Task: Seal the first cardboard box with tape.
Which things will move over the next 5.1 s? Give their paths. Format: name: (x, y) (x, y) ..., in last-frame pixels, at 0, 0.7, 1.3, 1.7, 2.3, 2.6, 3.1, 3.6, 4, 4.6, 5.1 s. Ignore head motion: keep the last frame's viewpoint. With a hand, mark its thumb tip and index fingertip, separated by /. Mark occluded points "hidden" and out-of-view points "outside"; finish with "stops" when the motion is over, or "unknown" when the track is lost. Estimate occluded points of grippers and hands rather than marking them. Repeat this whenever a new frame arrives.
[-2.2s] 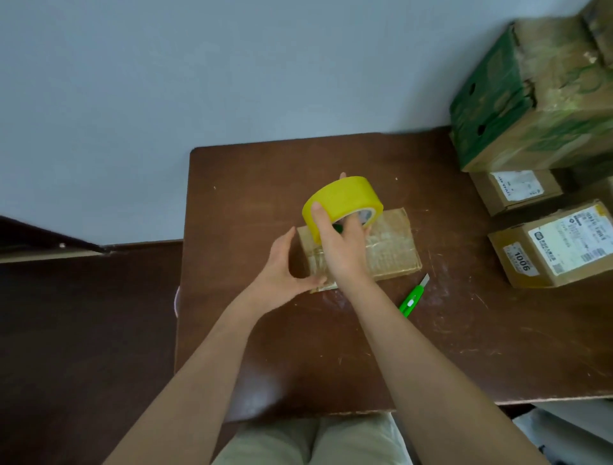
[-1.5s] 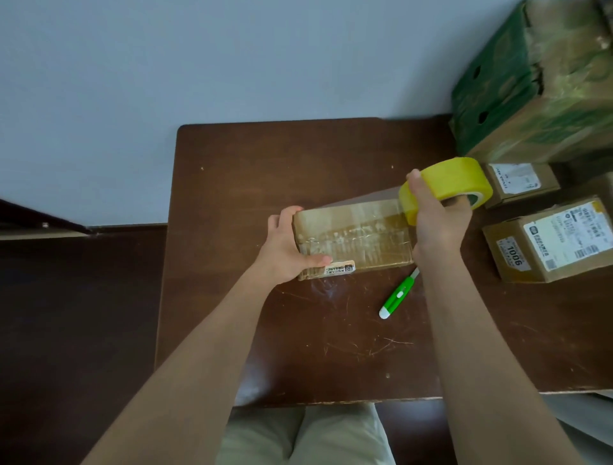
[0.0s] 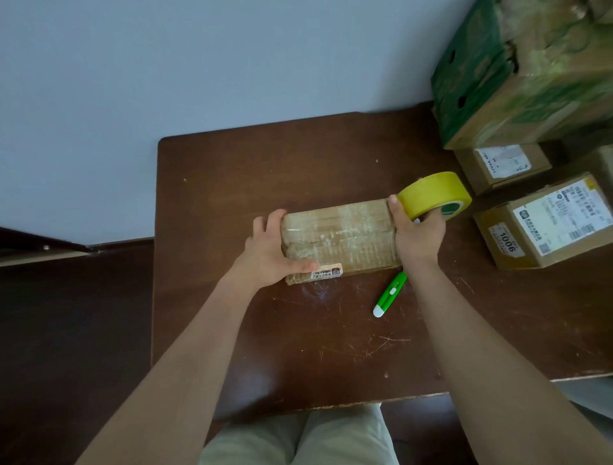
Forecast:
small taped cardboard box: (341, 240) (352, 236) (353, 233) (338, 232) (326, 229) (327, 232) (312, 228) (296, 229) (283, 226) (281, 227) (333, 198)
yellow tape roll: (433, 198) (435, 199) (436, 201) (417, 183) (433, 164) (407, 153) (446, 150) (423, 155) (376, 175) (359, 181) (338, 201)
left hand: (319, 266)/(288, 212) (368, 191)/(350, 211) (381, 174)/(363, 211) (326, 159)/(323, 206) (318, 156)/(327, 191) (355, 219)/(319, 169) (332, 225)/(311, 181) (327, 223)/(302, 179) (308, 230)/(292, 186) (275, 158)/(274, 197) (341, 252)/(307, 199)
right hand: (393, 197)/(402, 207) (394, 191)/(395, 219) (399, 194)/(396, 204) (399, 157)/(428, 128) (424, 119)/(460, 91) (375, 120)/(433, 81) (383, 140)/(441, 103) (364, 153)/(385, 159) (329, 173)/(347, 164) (333, 165)/(335, 157) (322, 216)/(314, 210)

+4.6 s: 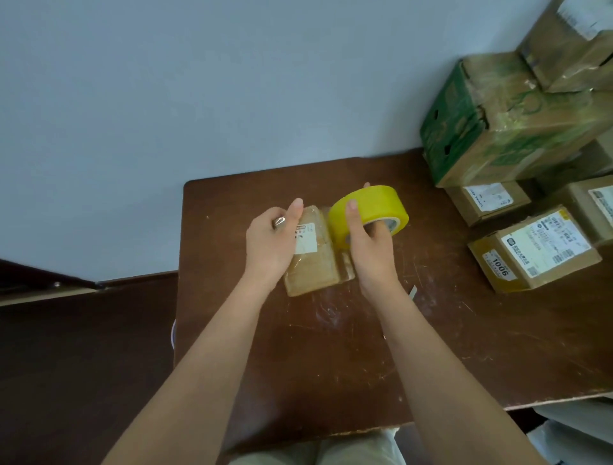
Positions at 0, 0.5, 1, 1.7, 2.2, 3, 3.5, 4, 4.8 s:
small taped cardboard box: (313, 251) (348, 229) (378, 236) stops
yellow tape roll: (368, 215) (349, 232) (354, 233) (339, 216) (369, 222) (378, 226) (355, 206) (341, 202) (360, 199)
green utility knife: (406, 305) (406, 305) (406, 305) (406, 305) (404, 315) (452, 258) (390, 175) (428, 274) (391, 271)
left hand: (297, 198)/(295, 229) (353, 278)/(320, 231) (351, 265)/(337, 227) (341, 253)/(336, 229) (347, 251)/(335, 229) (358, 249)/(356, 224) (362, 251)/(354, 242) (350, 250)/(335, 239) (362, 248)/(353, 238)
right hand: (346, 202)/(347, 196) (336, 245)/(329, 241) (347, 272)/(338, 246) (336, 259)/(333, 240) (394, 304)/(415, 317) (436, 268)/(427, 264) (382, 186)/(374, 191) (425, 280)/(426, 263) (390, 260)/(388, 267)

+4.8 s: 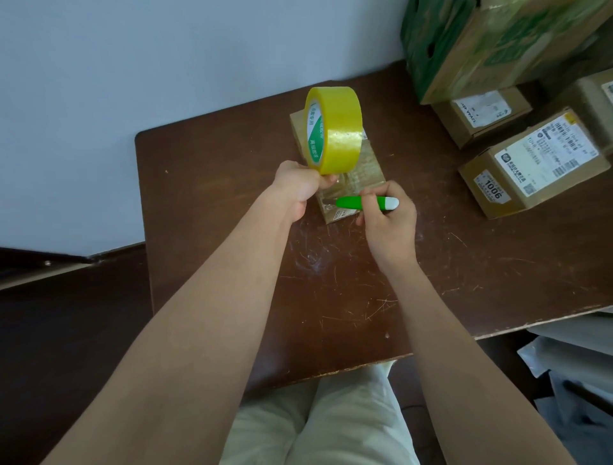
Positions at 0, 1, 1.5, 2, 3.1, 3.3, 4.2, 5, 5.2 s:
small taped cardboard box: (345, 168) (345, 168) (345, 168) (345, 168) (345, 168) (345, 168) (339, 151) (290, 167) (270, 169)
yellow tape roll: (333, 129) (310, 127) (342, 105) (433, 211) (451, 242) (459, 245) stops
green utility knife: (359, 202) (422, 193) (390, 231) stops
left hand: (337, 186)/(326, 175) (331, 179)/(315, 172) (331, 146)/(332, 144) (393, 249)/(394, 245) (339, 194)/(334, 201) (351, 186)/(302, 166) (348, 156)/(314, 137) (271, 177)/(235, 167) (245, 181)/(211, 184)
right hand: (367, 194)/(364, 201) (425, 202)/(428, 201) (424, 198)/(419, 195) (410, 211)/(417, 204) (473, 219)/(489, 212) (388, 174)/(401, 154) (367, 168)/(366, 159) (313, 159)/(358, 134) (293, 176)/(310, 159)

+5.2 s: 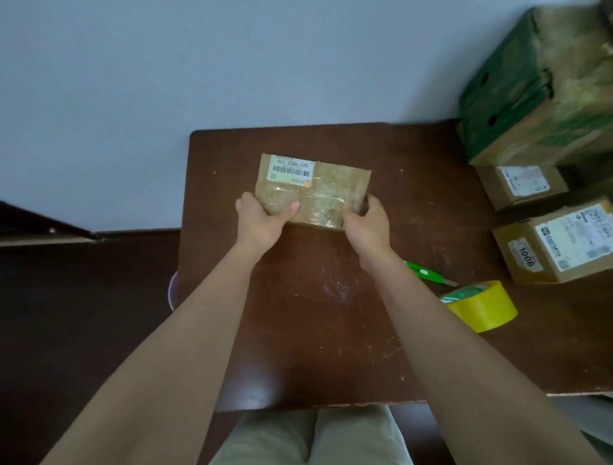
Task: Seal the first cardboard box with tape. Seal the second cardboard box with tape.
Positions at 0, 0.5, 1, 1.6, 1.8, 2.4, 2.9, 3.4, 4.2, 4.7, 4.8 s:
small taped cardboard box: (313, 191) (250, 150) (239, 145) stops
cardboard box with white tape strip: outside outside outside outside outside outside outside outside outside (464, 231) (416, 234)
left hand: (297, 200)/(260, 195) (221, 172)/(196, 151) (311, 134)/(299, 96) outside outside outside outside outside outside (567, 299)/(510, 280) (470, 289)/(434, 269)
right hand: (342, 205)/(358, 192) (276, 175)/(294, 144) (400, 148)/(393, 132) outside outside outside outside outside outside (610, 198)/outside (534, 191)/(532, 183)

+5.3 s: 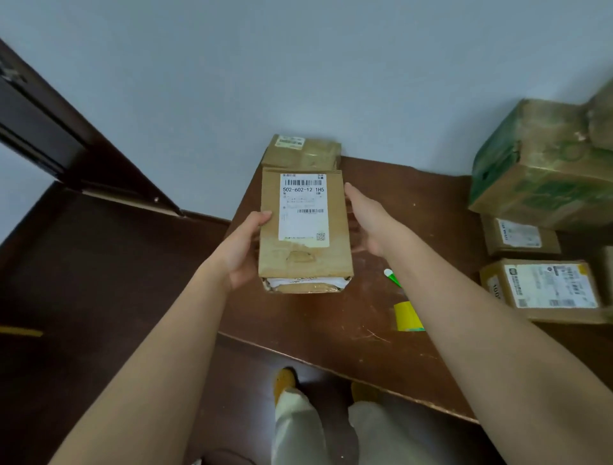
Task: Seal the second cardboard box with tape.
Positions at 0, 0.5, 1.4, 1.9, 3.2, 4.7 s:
yellow tape roll: (412, 316) (412, 316) (412, 316) (412, 316) (412, 316) (422, 305)
cardboard box with white tape strip: (305, 230) (304, 246) (323, 198) (309, 202) (309, 242) (308, 245)
left hand: (273, 214)/(286, 223) (286, 183)/(285, 215) (295, 180)/(292, 173) (301, 183)/(310, 189) (286, 229)/(270, 238) (398, 314)/(397, 318)
right hand: (343, 183)/(332, 202) (326, 239)/(317, 248) (358, 210)/(347, 219) (328, 203)/(327, 188) (351, 238)/(361, 228) (388, 302)/(391, 300)

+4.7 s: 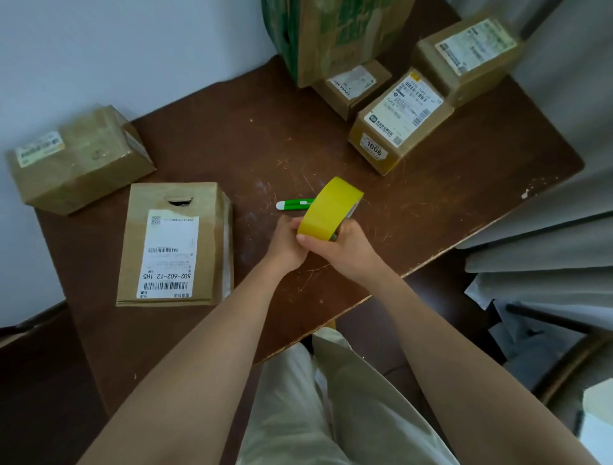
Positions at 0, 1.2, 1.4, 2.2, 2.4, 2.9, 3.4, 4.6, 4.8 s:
yellow tape roll: (330, 210) (270, 133) (238, 137) (205, 160) (194, 151) (231, 152) (222, 157) (174, 144) (171, 151)
left hand: (318, 234)/(321, 239) (145, 182)/(145, 187) (122, 190)/(123, 205) (126, 199)/(120, 211) (127, 184)/(118, 203) (188, 206)/(152, 192) (137, 183)/(133, 190) (106, 234)/(116, 243) (108, 240)/(120, 248)
right hand: (301, 234)/(302, 229) (218, 146)/(275, 85) (196, 162)/(258, 93) (201, 167)/(259, 124) (195, 157)/(256, 116) (217, 158)/(278, 119) (212, 159)/(278, 122) (174, 159)/(220, 111) (183, 150)/(205, 125)

